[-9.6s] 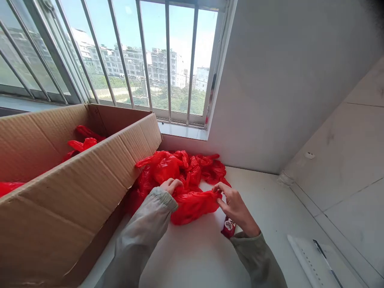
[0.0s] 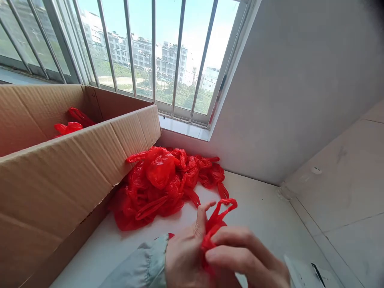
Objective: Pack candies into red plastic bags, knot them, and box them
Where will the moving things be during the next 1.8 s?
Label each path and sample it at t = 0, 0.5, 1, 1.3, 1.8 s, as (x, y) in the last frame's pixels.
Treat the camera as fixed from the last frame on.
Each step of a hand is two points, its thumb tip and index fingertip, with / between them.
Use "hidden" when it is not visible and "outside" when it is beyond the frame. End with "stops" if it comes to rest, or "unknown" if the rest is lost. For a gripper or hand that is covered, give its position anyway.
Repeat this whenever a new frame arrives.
red plastic bag: (211, 238) (198, 246) (184, 237) (189, 258) (194, 254)

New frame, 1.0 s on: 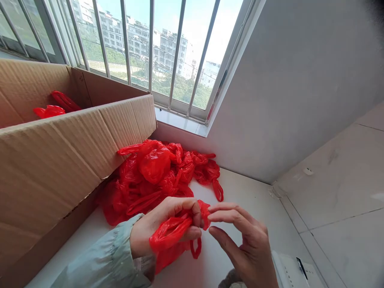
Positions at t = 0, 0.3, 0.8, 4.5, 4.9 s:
red plastic bag: (177, 236) (182, 258) (188, 253) hidden hidden
red plastic bag with candies: hidden hidden hidden (187, 212) (188, 222)
right hand: (205, 232)/(200, 231) (203, 225)/(189, 202) (205, 211)/(196, 210) (198, 204)/(186, 198) (209, 215)/(201, 184)

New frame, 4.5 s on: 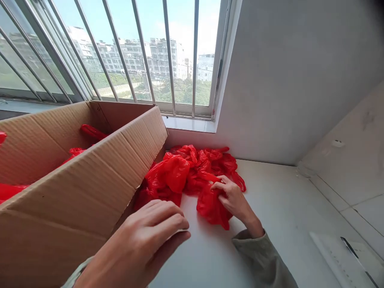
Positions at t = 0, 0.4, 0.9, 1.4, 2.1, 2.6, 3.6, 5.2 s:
red plastic bag with candies: (213, 205) (216, 213) (221, 218) (212, 214) (212, 212) (210, 217) (211, 210) hidden
pile of red plastic bags: (180, 171) (180, 171) (180, 171) (180, 171) (180, 171) (180, 171) (180, 171) (196, 173)
left hand: (189, 219)/(189, 225) (199, 202)/(199, 200) (224, 212)/(227, 197) (198, 206)/(195, 205) (204, 200)/(199, 199) (201, 211)/(203, 210) (191, 194)/(189, 194) unknown
right hand: (222, 196)/(209, 193) (235, 204)/(220, 177) (232, 205)/(217, 180) (235, 203)/(224, 203) (228, 194)/(230, 202) (223, 196)/(219, 197) (261, 202)/(259, 190) (170, 189)/(170, 173)

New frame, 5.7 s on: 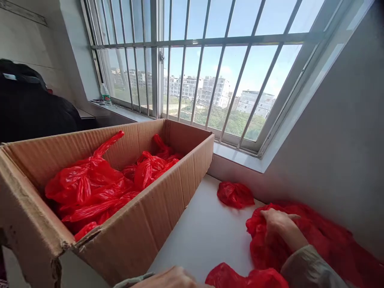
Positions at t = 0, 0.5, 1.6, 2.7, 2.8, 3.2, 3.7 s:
red plastic bag with candies: hidden hidden (265, 258) (273, 256) (267, 254) (270, 257) (270, 274)
pile of red plastic bags: (303, 240) (347, 259) stops
small crumpled red plastic bag: (235, 194) (250, 206) (274, 213) stops
right hand: (270, 236)/(257, 213) (240, 207)/(237, 197) outside outside outside outside outside

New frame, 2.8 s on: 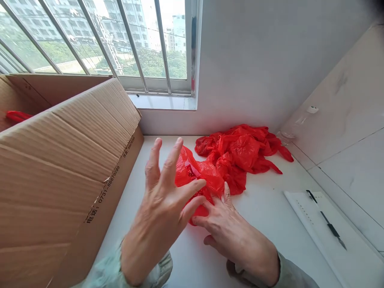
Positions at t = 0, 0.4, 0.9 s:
red plastic bag with candies: (197, 181) (196, 183) (193, 195)
left hand: (193, 190)/(199, 189) (156, 180)/(169, 178) (155, 218)/(171, 199)
right hand: (202, 241)/(192, 227) (204, 225)/(217, 219) (222, 187)/(225, 187)

